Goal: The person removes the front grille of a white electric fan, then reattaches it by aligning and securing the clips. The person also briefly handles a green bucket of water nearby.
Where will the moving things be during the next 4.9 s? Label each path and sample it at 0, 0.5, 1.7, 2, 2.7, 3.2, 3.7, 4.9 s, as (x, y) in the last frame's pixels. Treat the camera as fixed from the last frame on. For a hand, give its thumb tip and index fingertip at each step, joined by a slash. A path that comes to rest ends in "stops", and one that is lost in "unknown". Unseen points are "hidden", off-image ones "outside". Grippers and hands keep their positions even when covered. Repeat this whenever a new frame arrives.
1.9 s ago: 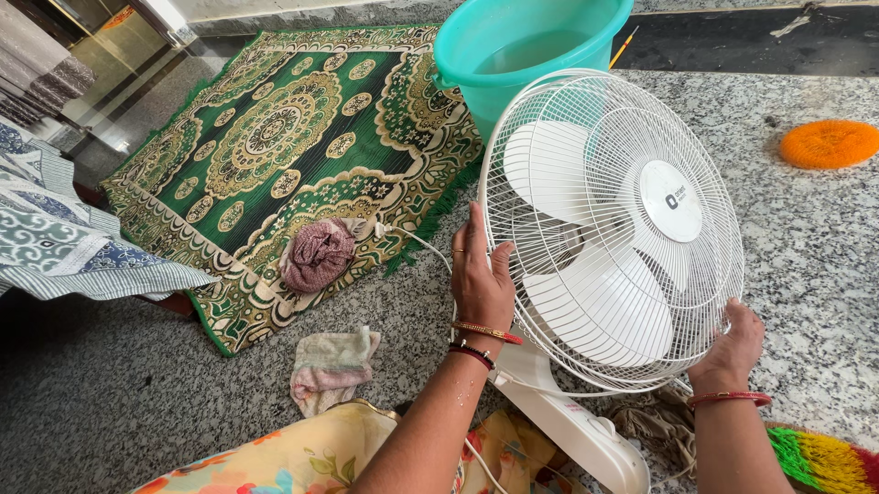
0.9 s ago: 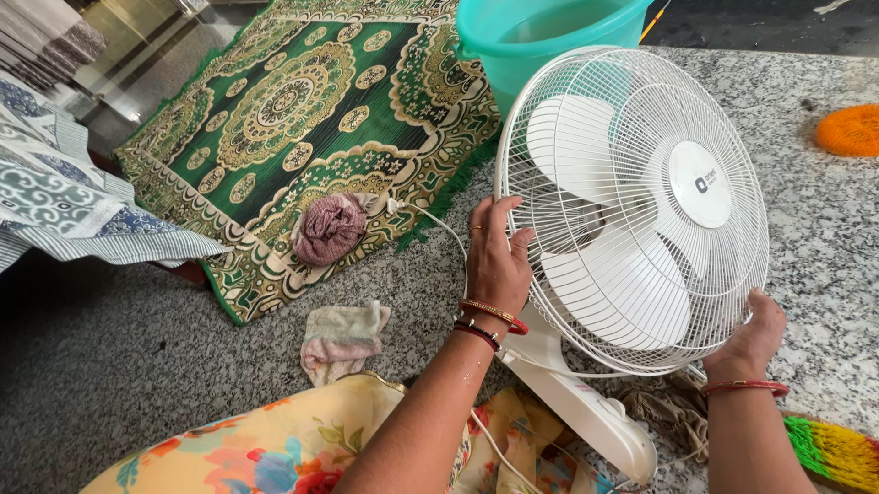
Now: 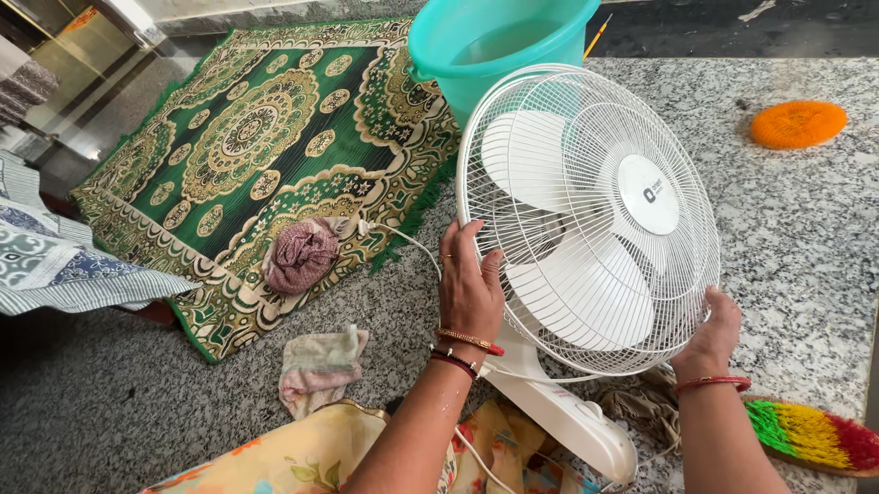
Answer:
left hand: (497, 246)/(477, 219) (495, 247)/(474, 223) (497, 250)/(473, 222) (525, 270)/(473, 228) (544, 309)/(474, 218) (545, 295)/(471, 214) (546, 296)/(475, 218) (560, 279)/(494, 201)

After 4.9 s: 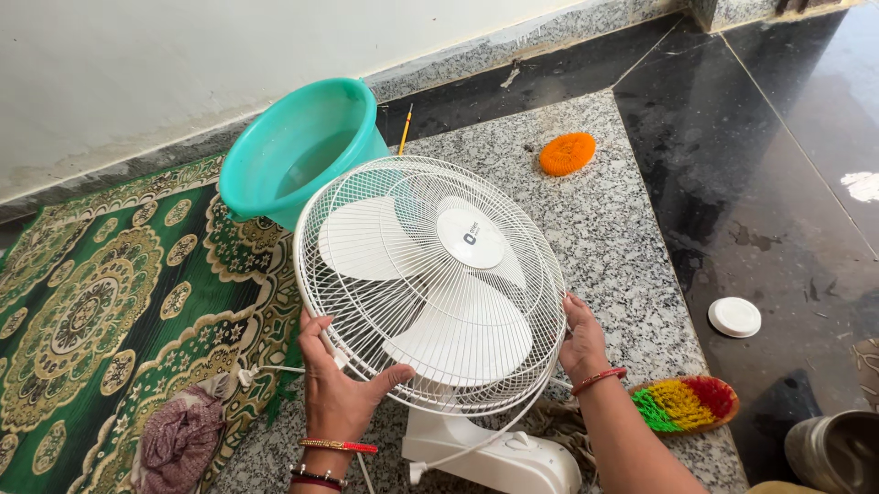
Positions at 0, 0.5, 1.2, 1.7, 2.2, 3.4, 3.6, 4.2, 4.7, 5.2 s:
left hand: (410, 370)/(330, 319) (420, 371)/(336, 318) (424, 382)/(335, 304) (415, 377)/(335, 313) (414, 375)/(333, 317) (414, 374)/(329, 316) (413, 375)/(331, 315) (367, 345)/(328, 319) (344, 349)/(320, 326) (308, 351)/(293, 318)
right hand: (569, 301)/(564, 292) (571, 305)/(567, 296) (571, 302)/(566, 293) (580, 308)/(573, 299) (574, 319)/(567, 315) stops

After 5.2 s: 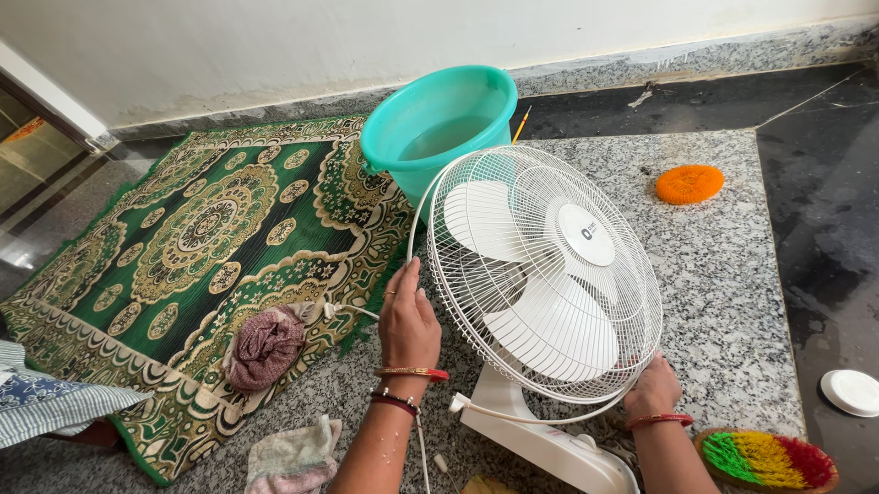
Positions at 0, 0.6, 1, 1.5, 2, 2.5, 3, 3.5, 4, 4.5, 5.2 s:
white electric fan with wire grille: (538, 288) (540, 290) (542, 288) (545, 292) (543, 294) (542, 290) (538, 283) (534, 281) (545, 282) (543, 291) (575, 289)
white plastic grille locking ring: (532, 283) (538, 278) (541, 273) (543, 278) (541, 278) (541, 273) (538, 265) (535, 266) (547, 271) (545, 286) (576, 284)
left hand: (419, 291)/(413, 259) (477, 359)/(455, 309) (466, 417)/(455, 314) (480, 405)/(464, 321) (481, 389)/(469, 317) (486, 358)/(473, 323) (485, 346)/(468, 322) (484, 346)/(465, 325) (491, 350)/(474, 327) (481, 360)/(470, 338) (484, 342)/(471, 318)
right hand: (657, 352)/(648, 342) (655, 349)/(650, 344) (647, 329)/(635, 316) (636, 306)/(613, 285) (640, 311)/(611, 284) (652, 329)/(622, 299) (674, 328)/(639, 314) (661, 315)/(641, 313) (651, 224)/(650, 237) (641, 224)/(623, 243) (693, 236)/(665, 249)

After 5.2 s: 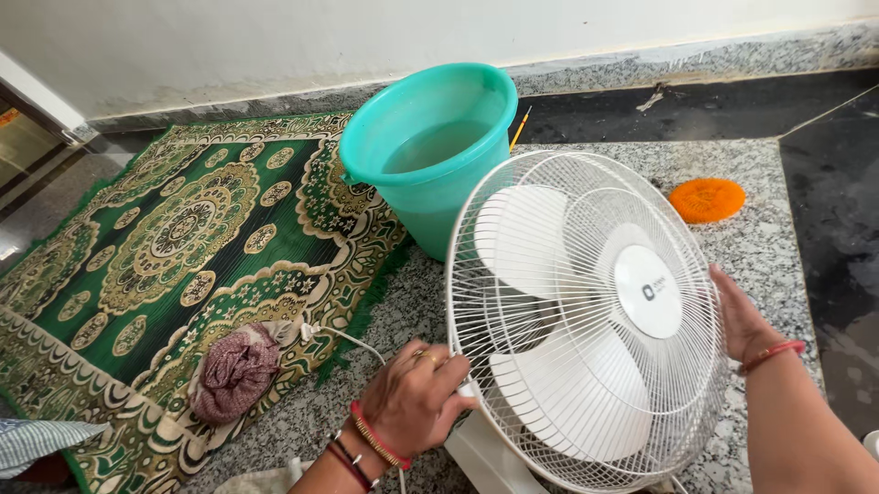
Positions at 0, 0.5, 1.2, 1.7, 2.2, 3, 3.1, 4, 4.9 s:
white electric fan with wire grille: (580, 329) (576, 341) (529, 351) (518, 350) (530, 351) (564, 340) (569, 337) (598, 318) (615, 306)
white plastic grille locking ring: (581, 324) (576, 335) (529, 348) (516, 335) (530, 329) (566, 318) (571, 317) (601, 301) (618, 288)
left hand: (474, 404)/(459, 375) (482, 394)/(471, 366) (480, 366)/(486, 350) (472, 387)/(447, 338) (473, 376)/(452, 342) (486, 338)/(470, 312) (486, 332)/(471, 308) (476, 306)/(471, 279) (487, 309)/(474, 265)
right hand: (710, 267)/(677, 278) (665, 203)/(672, 186) (475, 232)/(475, 235) (471, 286)/(463, 279) (465, 286)/(450, 263) (477, 378)/(463, 300) (484, 396)/(468, 283) (485, 341)/(502, 252) (492, 335)/(487, 269)

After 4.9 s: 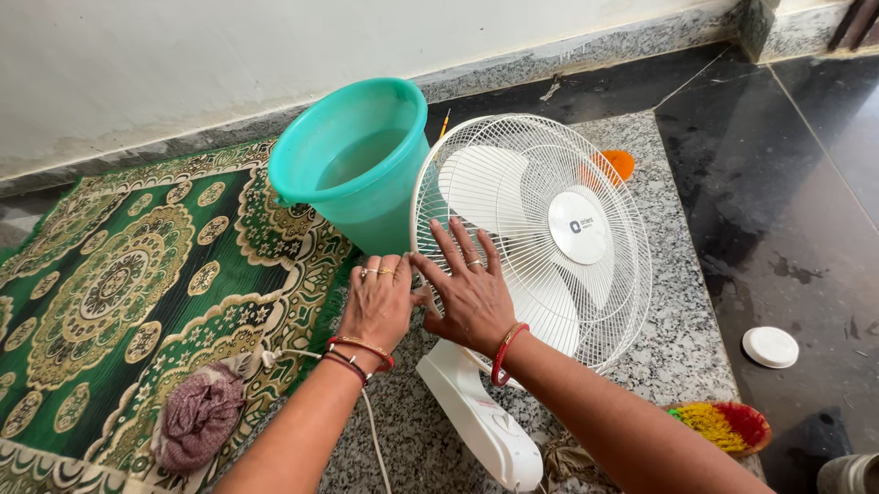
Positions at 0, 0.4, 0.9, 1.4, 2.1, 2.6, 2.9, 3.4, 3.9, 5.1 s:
white electric fan with wire grille: (525, 266) (524, 270) (519, 268) (519, 255) (520, 253) (525, 243) (523, 241) (530, 240) (514, 238) (519, 260)
white plastic grille locking ring: (525, 251) (524, 254) (518, 252) (520, 241) (522, 241) (527, 233) (525, 232) (532, 232) (517, 226) (520, 251)
left hand: (422, 291)/(403, 254) (414, 289)/(404, 262) (413, 280)/(403, 267) (419, 275)/(405, 263) (419, 281)/(405, 266) (415, 286)/(403, 273) (413, 285)/(401, 271) (411, 283)/(404, 266) (405, 278)/(402, 260) (412, 289)/(409, 266)
right hand: (428, 312)/(413, 254) (415, 332)/(428, 245) (436, 322)/(439, 254) (488, 356)/(467, 364) (464, 347)/(456, 346) (455, 348)/(450, 347) (452, 349)/(451, 346) (456, 345)/(445, 347) (576, 376)/(569, 370) (663, 250)/(655, 246)

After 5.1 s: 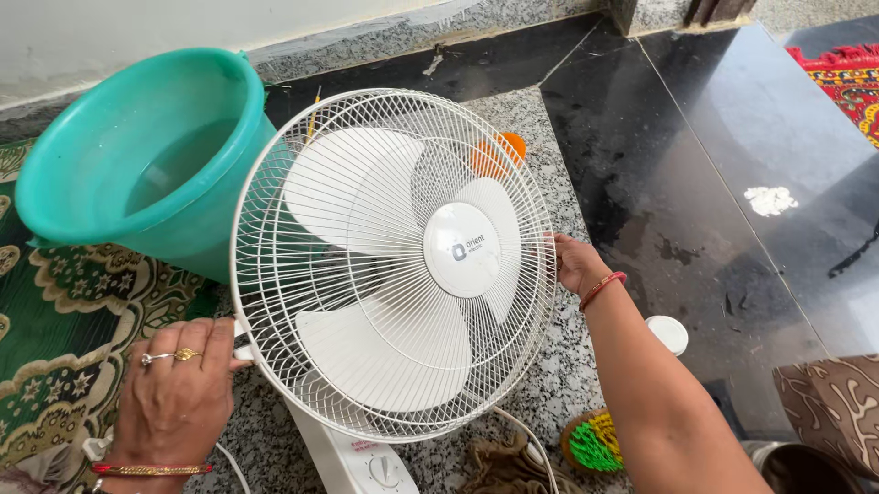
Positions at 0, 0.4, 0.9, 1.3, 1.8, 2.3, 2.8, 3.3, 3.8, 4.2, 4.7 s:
white electric fan with wire grille: (391, 277) (395, 277) (396, 275) (396, 278) (405, 285) (391, 274) (352, 294) (333, 313) (351, 310) (402, 264) (432, 253)
white plastic grille locking ring: (391, 266) (395, 267) (396, 266) (395, 268) (405, 281) (391, 272) (351, 290) (332, 309) (349, 305) (401, 256) (432, 246)
left hand: (232, 354)/(223, 323) (233, 357)/(225, 324) (233, 357)/(225, 324) (236, 355)/(224, 321) (228, 360)/(229, 320) (228, 365)/(226, 324) (241, 347)/(235, 323) (248, 352)/(240, 347) (252, 346)/(248, 339) (255, 338)/(242, 309) (243, 346)/(240, 301)
right hand: (547, 241)/(540, 237) (548, 226)/(533, 232) (546, 229)/(535, 233) (545, 213)/(530, 216) (525, 85)/(500, 120) (367, 49)/(392, 76) (238, 203)/(243, 208) (246, 240)/(249, 238) (239, 249)/(236, 230) (246, 243)/(252, 209) (248, 241)/(255, 199)

